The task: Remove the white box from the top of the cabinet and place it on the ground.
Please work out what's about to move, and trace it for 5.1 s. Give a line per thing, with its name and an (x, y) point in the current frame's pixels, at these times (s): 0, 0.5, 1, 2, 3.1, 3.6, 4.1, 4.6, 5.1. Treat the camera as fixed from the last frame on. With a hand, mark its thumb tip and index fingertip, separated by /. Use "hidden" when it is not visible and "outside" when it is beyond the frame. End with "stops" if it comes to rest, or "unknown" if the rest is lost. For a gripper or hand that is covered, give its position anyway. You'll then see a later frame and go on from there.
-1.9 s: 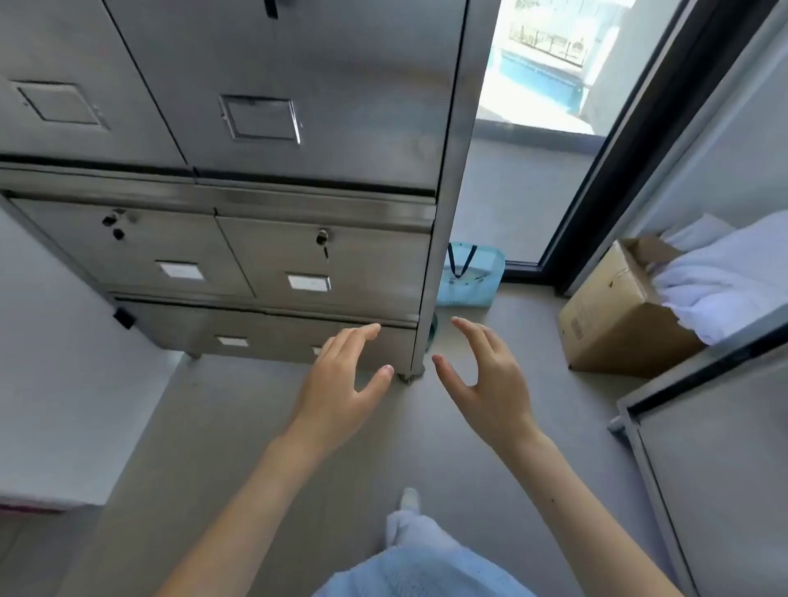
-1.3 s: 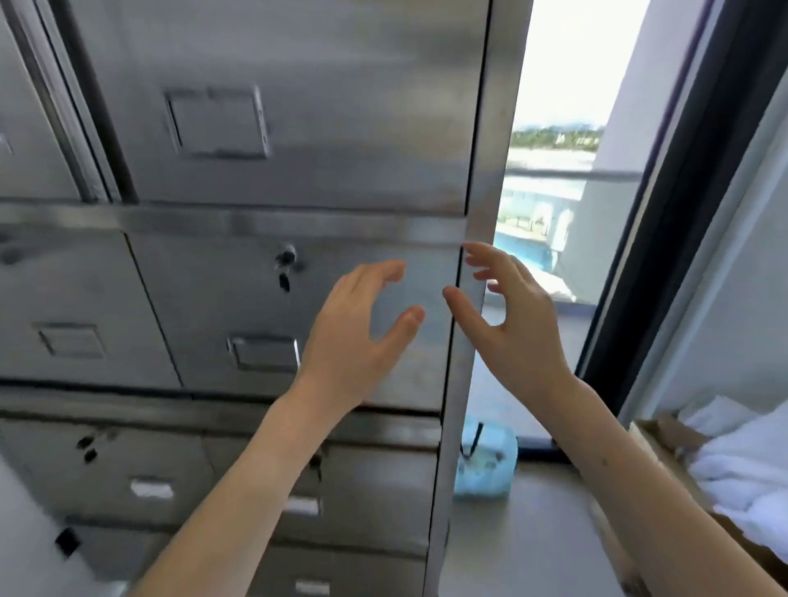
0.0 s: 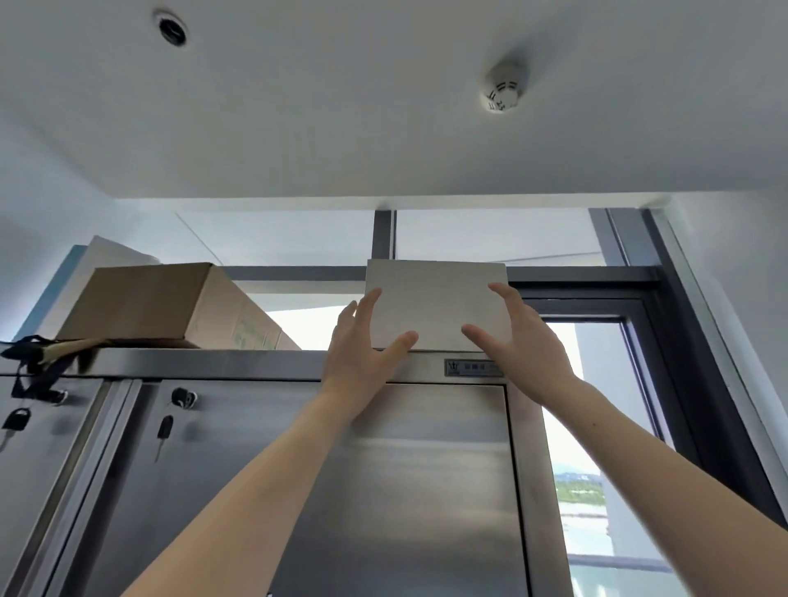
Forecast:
white open box: (436, 305) (435, 305) (434, 286) (458, 271) outside hidden hidden hidden hidden
left hand: (415, 332)/(380, 286) (400, 332)/(380, 295) (398, 317)/(371, 275) (418, 308)/(377, 228) outside unknown
right hand: (465, 325)/(490, 285) (470, 334)/(492, 288) (474, 316)/(512, 262) (497, 308)/(537, 223) unknown

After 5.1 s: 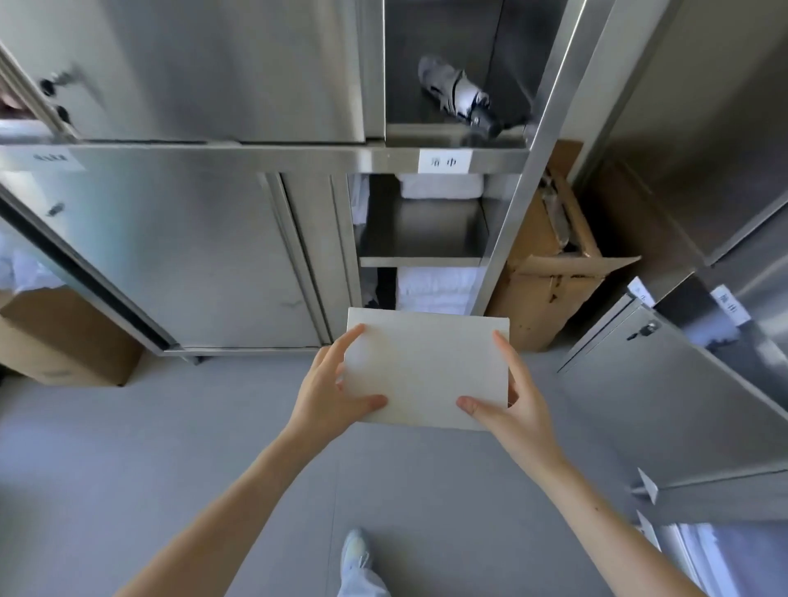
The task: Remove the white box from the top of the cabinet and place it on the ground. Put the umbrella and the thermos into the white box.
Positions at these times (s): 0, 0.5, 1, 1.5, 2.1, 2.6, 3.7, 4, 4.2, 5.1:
white open box: (426, 369) (423, 387) (421, 386) (421, 394) (419, 410) (421, 389) (421, 393) (421, 393) stops
left hand: (383, 397)/(363, 328) (393, 406)/(383, 372) (392, 419)/(383, 392) (395, 424)/(380, 396) (392, 435)/(383, 410) (396, 428)/(390, 401) (393, 429)/(388, 403) (393, 431)/(388, 405) (389, 420)/(389, 408) (420, 409)/(410, 365)
right hand: (460, 402)/(492, 336) (428, 406)/(446, 374) (421, 419)/(434, 392) (426, 424)/(438, 400) (435, 435)/(441, 409) (436, 427)/(441, 403) (436, 431)/(441, 408) (435, 434)/(439, 411) (439, 423)/(440, 406) (502, 409)/(520, 368)

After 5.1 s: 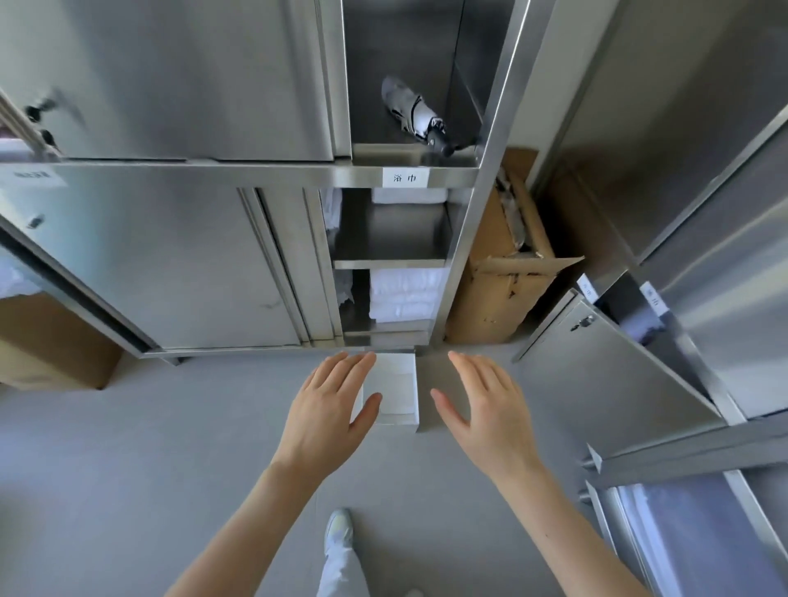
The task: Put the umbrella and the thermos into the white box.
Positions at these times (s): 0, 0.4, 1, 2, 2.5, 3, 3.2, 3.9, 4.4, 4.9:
folded gray umbrella: (416, 116) (416, 116) (416, 116) (416, 116) (416, 116) (409, 110) (411, 115) (446, 71) outside outside
left hand: (376, 390)/(370, 358) (364, 502)/(350, 451) (350, 401)/(343, 365) (414, 117)/(410, 98) (415, 96)/(406, 80) (400, 101)/(395, 88) (399, 105)/(395, 91) (425, 53)/(426, 32) outside outside
right hand: (439, 388)/(455, 358) (443, 483)/(456, 442) (412, 392)/(422, 362) (442, 120)/(452, 110) (425, 101)/(430, 79) (397, 122)/(408, 91) (405, 129)/(410, 96) (429, 85)/(447, 41) outside outside

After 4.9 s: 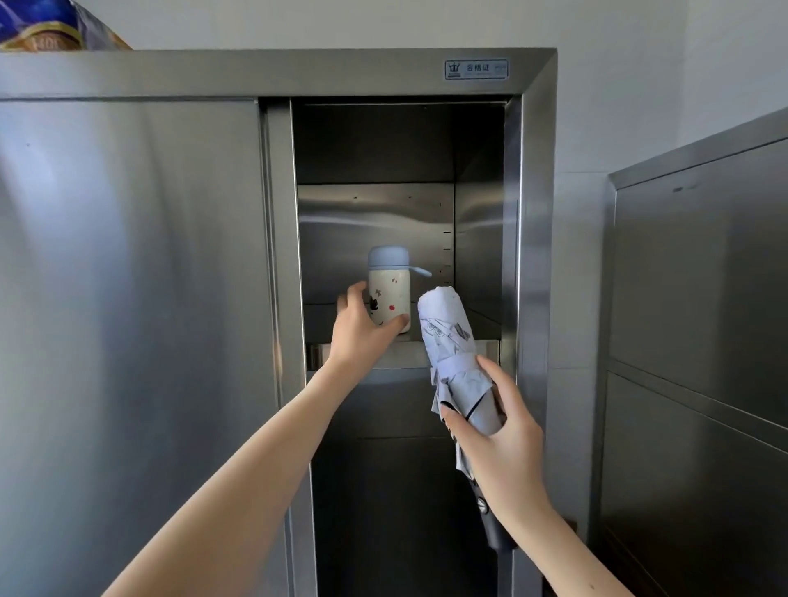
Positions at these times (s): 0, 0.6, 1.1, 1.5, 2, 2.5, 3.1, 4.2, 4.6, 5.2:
folded gray umbrella: (465, 394) (460, 376) (464, 381) (460, 429) outside outside outside outside outside outside
white thermos with blue lid: (389, 289) (390, 291) (392, 290) (364, 321) (344, 570) outside outside outside outside outside
left hand: (406, 317)/(366, 283) (408, 308)/(373, 285) (409, 315)/(375, 281) (384, 359)/(344, 308) outside/(318, 547) outside outside outside outside outside
right hand: (440, 414)/(473, 362) (437, 392)/(469, 347) (439, 393)/(474, 349) (431, 449)/(472, 392) outside outside outside outside outside outside

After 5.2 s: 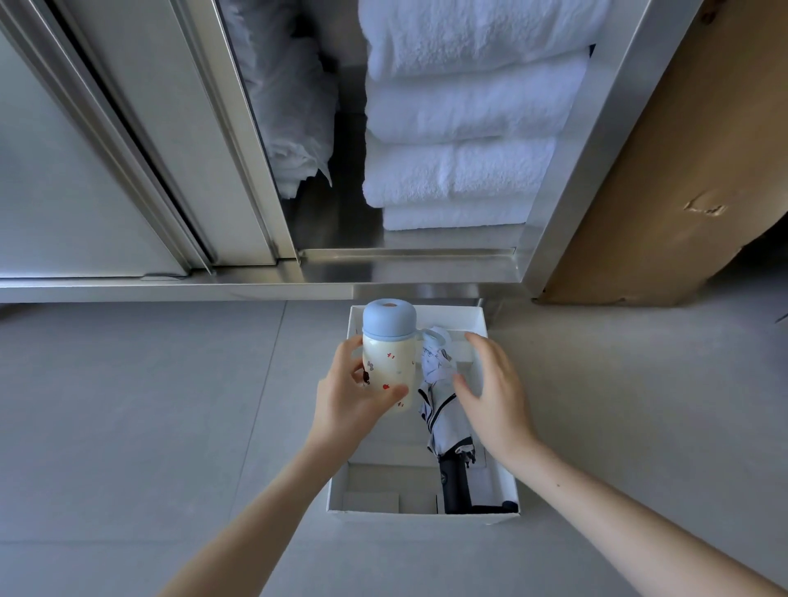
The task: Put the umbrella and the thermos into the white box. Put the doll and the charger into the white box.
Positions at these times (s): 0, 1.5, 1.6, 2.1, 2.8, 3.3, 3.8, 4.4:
left hand: (405, 391)/(377, 343) (411, 390)/(381, 356) (410, 391)/(383, 363) (409, 307)/(400, 281) unknown
right hand: (456, 373)/(464, 338) (475, 400)/(489, 354) (473, 399)/(488, 354) (514, 277)/(513, 259) unknown

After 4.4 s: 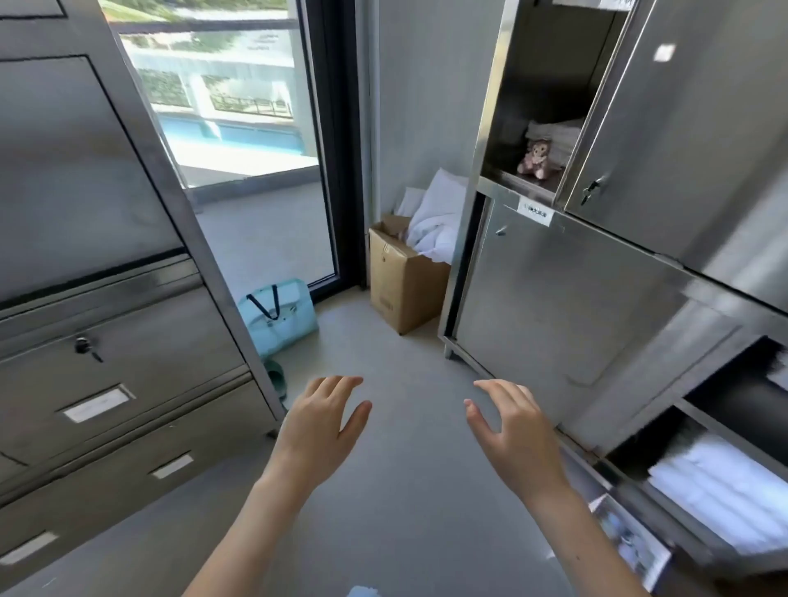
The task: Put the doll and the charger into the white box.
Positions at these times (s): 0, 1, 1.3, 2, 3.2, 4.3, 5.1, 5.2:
small plush bear doll: (536, 159) (536, 159) (536, 159) (536, 159) (529, 131) (569, 10) (584, 37) (590, 54)
white plug charger: hidden outside outside outside outside outside outside (571, 17)
left hand: (369, 400)/(361, 385) (471, 172)/(472, 171) (493, 148)/(496, 144) (507, 143)/(515, 140) (502, 112)/(508, 110) outside outside (567, 17)/outside
right hand: (471, 401)/(475, 389) (518, 189)/(524, 186) (522, 166)/(528, 163) (521, 138)/(549, 116) (522, 129)/(543, 109) (560, 11)/outside (574, 39)/(599, 2) (580, 57)/(603, 20)

